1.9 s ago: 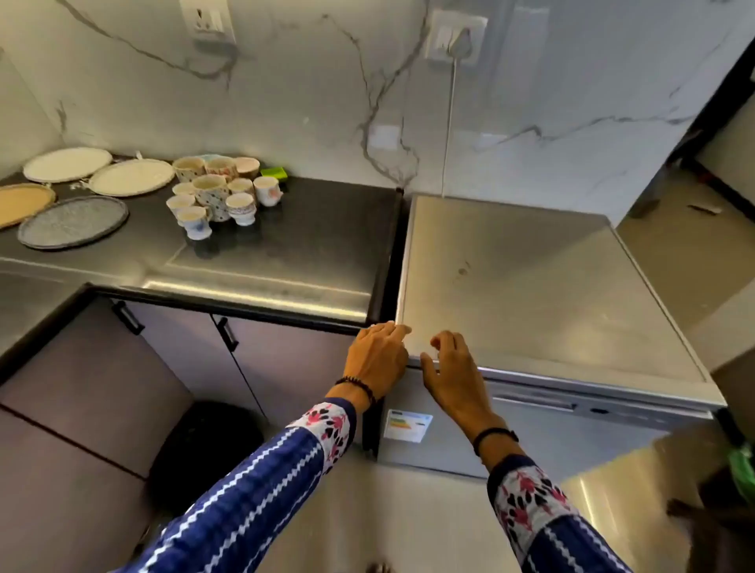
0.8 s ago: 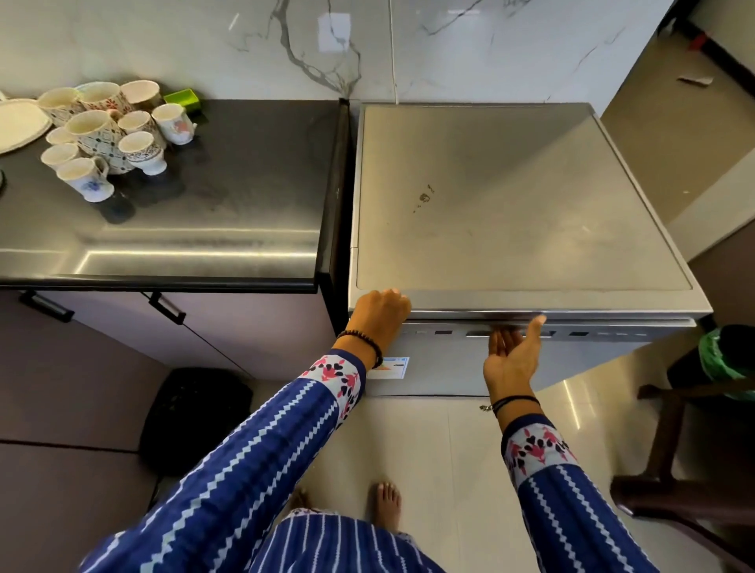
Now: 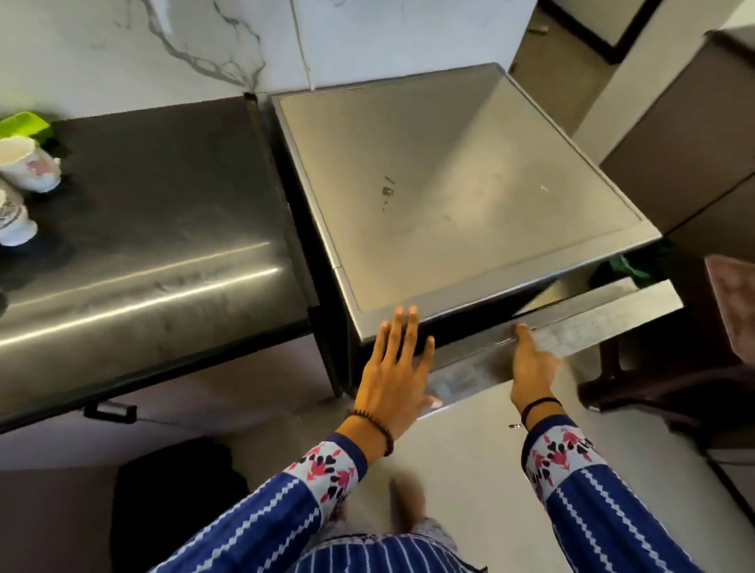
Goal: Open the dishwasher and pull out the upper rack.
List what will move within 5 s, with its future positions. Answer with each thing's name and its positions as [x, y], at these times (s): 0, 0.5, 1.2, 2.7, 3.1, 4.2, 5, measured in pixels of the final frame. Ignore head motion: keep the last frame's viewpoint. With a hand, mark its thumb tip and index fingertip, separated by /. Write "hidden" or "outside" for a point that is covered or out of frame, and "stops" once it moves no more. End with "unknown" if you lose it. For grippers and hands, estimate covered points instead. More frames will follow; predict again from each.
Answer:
steel dishwasher door: [537, 345] [540, 422] [537, 500] [472, 466] stops
upper wire dishwasher rack: hidden hidden hidden [437, 365] [437, 365] [438, 302] [484, 349]
left hand: [439, 401]/[424, 331] [469, 517]/[482, 469] outside [483, 544]/[489, 531] [472, 448]/[476, 432] [426, 337]/[429, 330] [474, 453]/[483, 437]
right hand: [520, 324]/[538, 353] [565, 427]/[598, 461] [568, 569]/[598, 563] [500, 534]/[513, 520] [479, 439]/[495, 423] [458, 338]/[461, 317] [522, 442]/[520, 433]

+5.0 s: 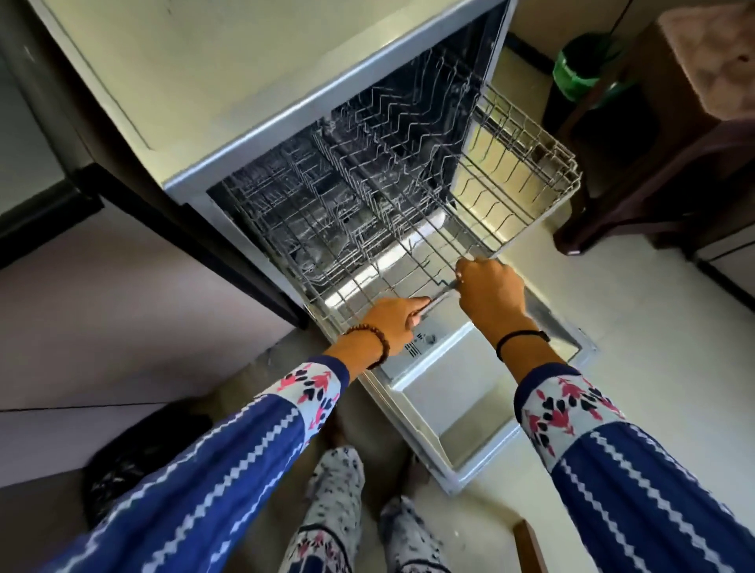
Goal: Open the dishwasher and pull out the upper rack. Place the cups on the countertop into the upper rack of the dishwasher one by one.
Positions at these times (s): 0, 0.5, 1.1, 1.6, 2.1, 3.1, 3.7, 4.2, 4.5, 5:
upper wire dishwasher rack: [407, 195] [419, 223] [432, 239] [450, 247] stops
small white cup with dark patterned band: hidden hidden hidden hidden outside outside outside outside outside [191, 215]
left hand: [414, 311]/[425, 291] [458, 372]/[469, 350] [483, 399]/[492, 376] [400, 356]/[410, 334] outside outside outside outside outside [226, 251]/[215, 211]
right hand: [469, 279]/[467, 272] [510, 337]/[511, 329] [536, 366]/[527, 355] [413, 366]/[408, 353] outside outside outside outside outside [239, 218]/[254, 207]

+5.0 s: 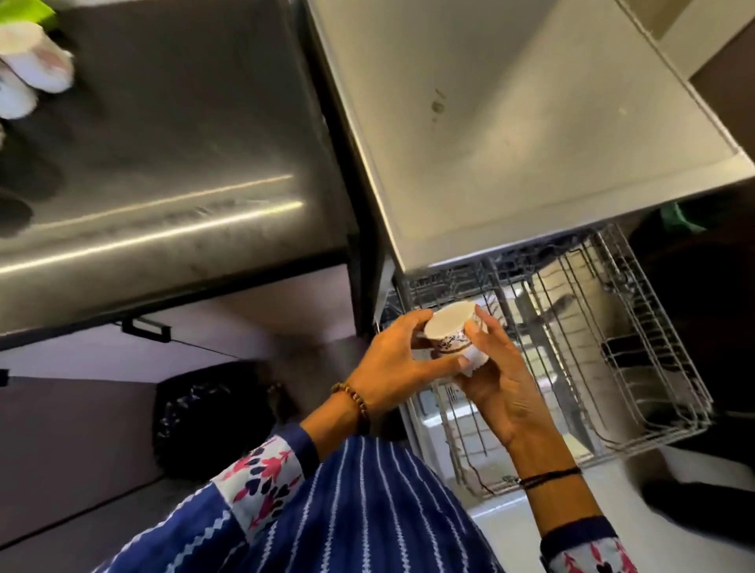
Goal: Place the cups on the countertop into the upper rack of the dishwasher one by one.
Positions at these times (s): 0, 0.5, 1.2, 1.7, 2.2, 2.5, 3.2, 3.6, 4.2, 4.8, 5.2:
small white cup with dark patterned band: [455, 333] [478, 297] [446, 272] stops
small white cup with blue flower: outside outside outside outside outside outside outside outside outside [116, 230] [333, 296]
left hand: [468, 363]/[446, 315] [448, 354]/[450, 314] [442, 370]/[446, 336] [441, 368]/[441, 325] [407, 347]/[408, 313] [315, 323]/[309, 293] outside outside outside [104, 241]/[93, 217] [337, 320]/[318, 275]
right hand: [467, 331]/[459, 310] [470, 299]/[480, 277] [452, 284]/[451, 256] [450, 301]/[457, 272] [410, 333]/[411, 321] [337, 318]/[337, 304] outside outside outside [122, 221]/[134, 205] [358, 292]/[352, 269]

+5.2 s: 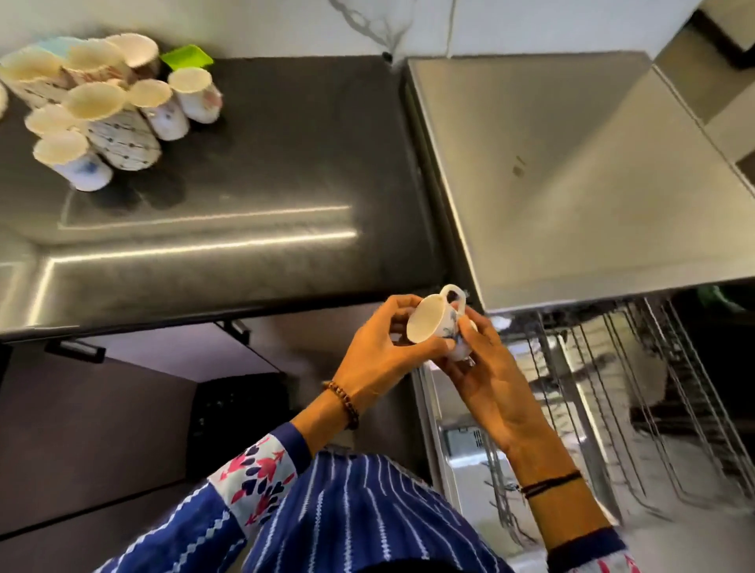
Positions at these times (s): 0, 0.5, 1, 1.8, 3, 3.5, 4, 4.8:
small white cup with blue flower: [439, 324] [551, 379] [543, 314] [529, 317] stops
small white cup with blue flower: [73, 161] [73, 161] [73, 161] [73, 161] [73, 161] [73, 161] [67, 156] [118, 207]
left hand: [452, 345]/[429, 304] [555, 401]/[533, 373] [507, 402]/[504, 376] [511, 396]/[511, 374] [291, 295]/[288, 282] [99, 218]/[80, 200] [86, 169]/[30, 151] [135, 211]/[106, 191]
right hand: [464, 324]/[452, 303] [567, 384]/[557, 367] [539, 317]/[547, 302] [532, 340]/[536, 326] [311, 292]/[310, 283] [135, 190]/[136, 184] [68, 175]/[74, 157] [151, 198]/[150, 205]

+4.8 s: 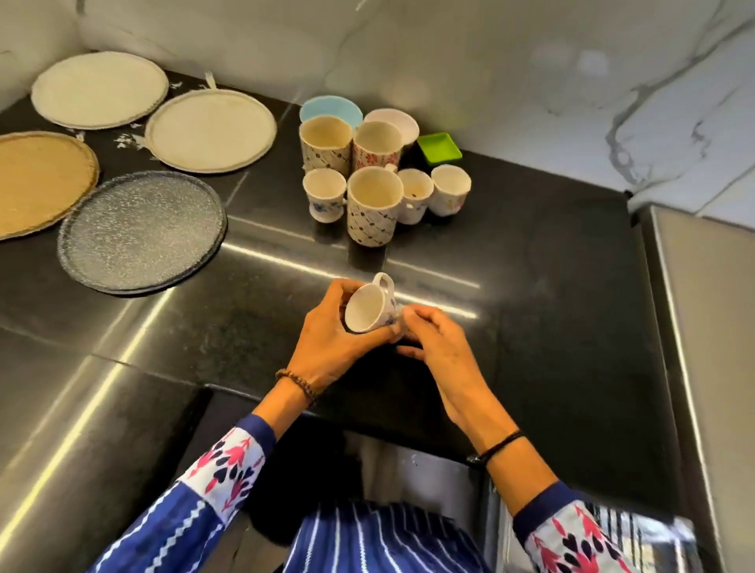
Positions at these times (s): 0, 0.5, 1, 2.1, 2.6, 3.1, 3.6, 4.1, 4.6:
small white cup with blue flower: [372, 307] [561, 459] outside [710, 561] [711, 562] [708, 558] [713, 564] [691, 566] outside
left hand: [400, 331]/[371, 291] [591, 500]/[568, 422] outside outside stops
right hand: [407, 312]/[396, 311] [597, 461]/[564, 447] outside [700, 567]/[722, 553] [701, 570]/[719, 553] [703, 560]/[717, 543] outside/[727, 553] outside/[699, 548] outside

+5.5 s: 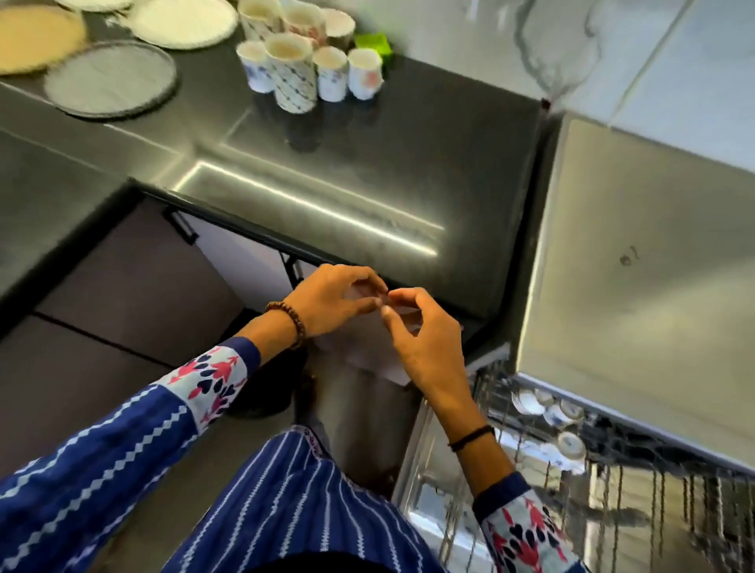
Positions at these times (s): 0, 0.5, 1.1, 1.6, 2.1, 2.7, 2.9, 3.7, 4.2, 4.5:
small white cup with blue flower: [256, 65] [256, 65] [255, 60] [251, 71] [287, 132] [436, 277] [497, 376] [550, 439] [528, 429] [531, 430]
left hand: [381, 305]/[385, 291] [281, 149]/[283, 135] [271, 90]/[243, 57] [269, 92]/[248, 61] [298, 141]/[283, 124] [442, 292]/[436, 257] [496, 397]/[497, 346] [483, 481]/[500, 430] [483, 479]/[500, 430] [489, 475]/[507, 436]
right hand: [385, 310]/[388, 298] [299, 144]/[304, 138] [300, 108]/[312, 104] [287, 111]/[294, 110] [310, 135]/[308, 143] [468, 288]/[449, 284] [529, 390]/[510, 375] [539, 438]/[565, 430] [524, 438]/[539, 422] [514, 445]/[528, 437]

